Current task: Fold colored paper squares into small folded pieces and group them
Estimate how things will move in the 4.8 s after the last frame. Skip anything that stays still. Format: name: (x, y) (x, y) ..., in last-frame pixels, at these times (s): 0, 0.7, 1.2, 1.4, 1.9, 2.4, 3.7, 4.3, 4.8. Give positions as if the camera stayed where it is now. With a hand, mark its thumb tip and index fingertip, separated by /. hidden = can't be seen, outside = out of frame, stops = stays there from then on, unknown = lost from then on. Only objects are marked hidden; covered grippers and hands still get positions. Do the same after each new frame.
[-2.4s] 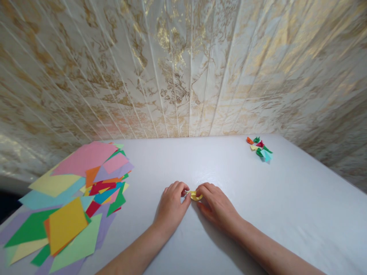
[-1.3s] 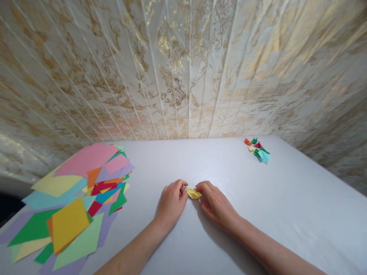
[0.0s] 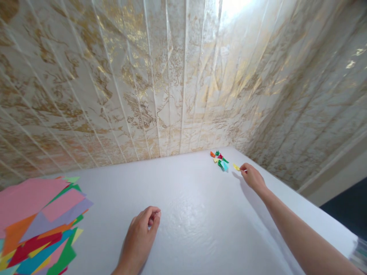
golden yellow paper square: outside outside outside outside outside outside outside (161, 218) (162, 221)
left hand: (159, 214)/(160, 217) (159, 212)/(159, 218) (156, 216)/(161, 218) (157, 216)/(161, 218) (157, 220)/(162, 219) (92, 254)/(101, 241) outside (155, 232)/(158, 235) (153, 213)/(156, 207)
right hand: (243, 171)/(240, 171) (240, 171)/(237, 167) (198, 197)/(194, 196) (171, 239)/(166, 245) (166, 241)/(163, 248) (169, 240)/(164, 247) (165, 243)/(163, 249) (174, 228)/(162, 213) (170, 225)/(171, 232)

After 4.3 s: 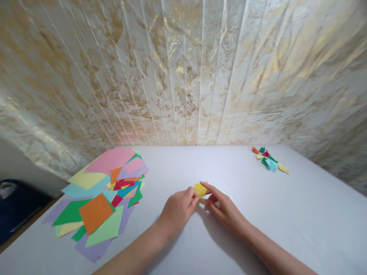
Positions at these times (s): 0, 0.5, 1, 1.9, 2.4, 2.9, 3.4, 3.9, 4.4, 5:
golden yellow paper square: (200, 189) (200, 192) (199, 198) (204, 196) (204, 197) (204, 197) (204, 197) (204, 197) (203, 194) (205, 192)
left hand: (195, 198)/(197, 201) (192, 184)/(194, 182) (198, 189)/(197, 195) (199, 192)/(201, 197) (199, 194)/(203, 200) (199, 195)/(200, 204) (199, 194)/(200, 204) (200, 193)/(202, 203) (200, 190)/(203, 198) (200, 191)/(199, 201)
right hand: (210, 202)/(200, 187) (207, 197)/(207, 203) (206, 196)/(206, 209) (207, 193)/(215, 203) (207, 193)/(214, 203) (206, 192)/(213, 203) (206, 192)/(212, 203) (205, 195)/(209, 197) (208, 189)/(210, 194) (207, 191)/(212, 197)

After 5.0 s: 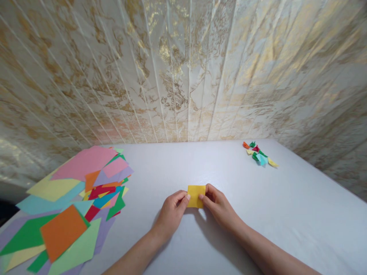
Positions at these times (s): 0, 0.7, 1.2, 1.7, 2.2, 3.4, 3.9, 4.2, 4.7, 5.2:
golden yellow paper square: (196, 196) (197, 212) (200, 217) (195, 206) (195, 207) (196, 209) (192, 192) (194, 198) (192, 196) (197, 194)
left hand: (190, 195)/(190, 207) (194, 202)/(193, 208) (194, 204)/(194, 206) (190, 198)/(189, 202) (188, 195)/(186, 199) (186, 195)/(188, 196) (187, 191)/(183, 195) (191, 194)/(189, 200) (191, 192)/(188, 200) (191, 198)/(193, 206)
right hand: (198, 195)/(204, 200) (197, 202)/(200, 207) (199, 205)/(200, 210) (207, 200)/(205, 202) (201, 196)/(200, 197) (200, 199)/(199, 204) (201, 193)/(198, 180) (201, 196)/(197, 180) (200, 205)/(188, 202) (200, 193)/(203, 200)

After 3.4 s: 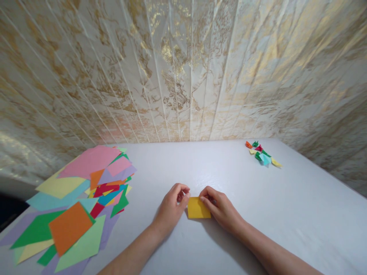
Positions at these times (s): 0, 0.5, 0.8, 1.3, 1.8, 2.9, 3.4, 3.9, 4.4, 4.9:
golden yellow paper square: (198, 208) (194, 191) (196, 197) (194, 195) (198, 193) (198, 195) (198, 194) (197, 196) (196, 193) (194, 191)
left hand: (188, 194)/(189, 195) (189, 190)/(185, 194) (193, 193)/(191, 199) (193, 191)/(190, 198) (193, 197)/(195, 205) (198, 203)/(191, 208) (197, 204)/(192, 209) (198, 201)/(193, 207) (196, 197)/(192, 206) (195, 197)/(191, 202)
right hand: (202, 198)/(201, 203) (203, 192)/(200, 179) (203, 195)/(198, 179) (202, 203)/(190, 201) (202, 192)/(205, 199) (201, 195)/(204, 200) (201, 193)/(204, 198) (202, 192)/(204, 196) (195, 198)/(201, 202) (200, 189)/(204, 198)

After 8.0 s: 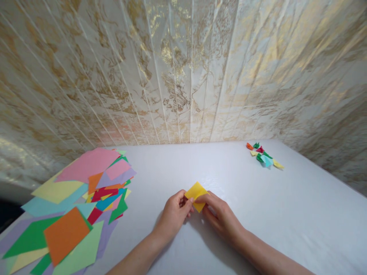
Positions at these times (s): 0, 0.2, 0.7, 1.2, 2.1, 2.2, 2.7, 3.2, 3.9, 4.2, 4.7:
left hand: (196, 197)/(192, 204) (197, 198)/(193, 204) (198, 199)/(194, 206) (197, 202)/(196, 208) (199, 202)/(198, 208) (199, 202)/(198, 209) (202, 202)/(199, 204) (200, 202)/(198, 204) (202, 203)/(199, 206) (201, 202)/(197, 205) (201, 200)/(197, 204)
right hand: (205, 207)/(196, 207) (205, 207)/(200, 208) (201, 200)/(204, 203) (201, 196)/(205, 201) (202, 197)/(206, 201) (202, 197)/(206, 201) (202, 198)/(205, 201) (205, 195)/(205, 193) (203, 203)/(200, 183) (210, 193)/(208, 179) (201, 196)/(202, 202)

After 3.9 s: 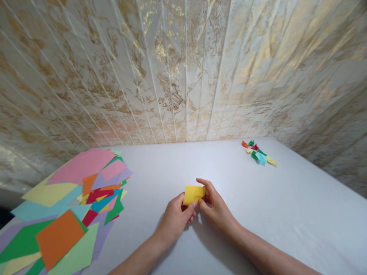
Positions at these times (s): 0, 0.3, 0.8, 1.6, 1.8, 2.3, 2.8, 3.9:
golden yellow paper square: (194, 194) (193, 194) (193, 192) (190, 190) (188, 187) (193, 190) stops
left hand: (198, 201)/(195, 205) (198, 201)/(194, 204) (197, 198)/(194, 202) (190, 193)/(185, 199) (189, 190)/(185, 200) (194, 195)/(193, 206) (196, 197)/(193, 210) (198, 197)/(191, 207)
right hand: (200, 202)/(196, 182) (206, 192)/(204, 178) (197, 195)/(199, 200) (201, 199)/(197, 197) (201, 202)/(192, 193) (197, 200)/(198, 203) (197, 196)/(202, 199) (198, 195)/(200, 184)

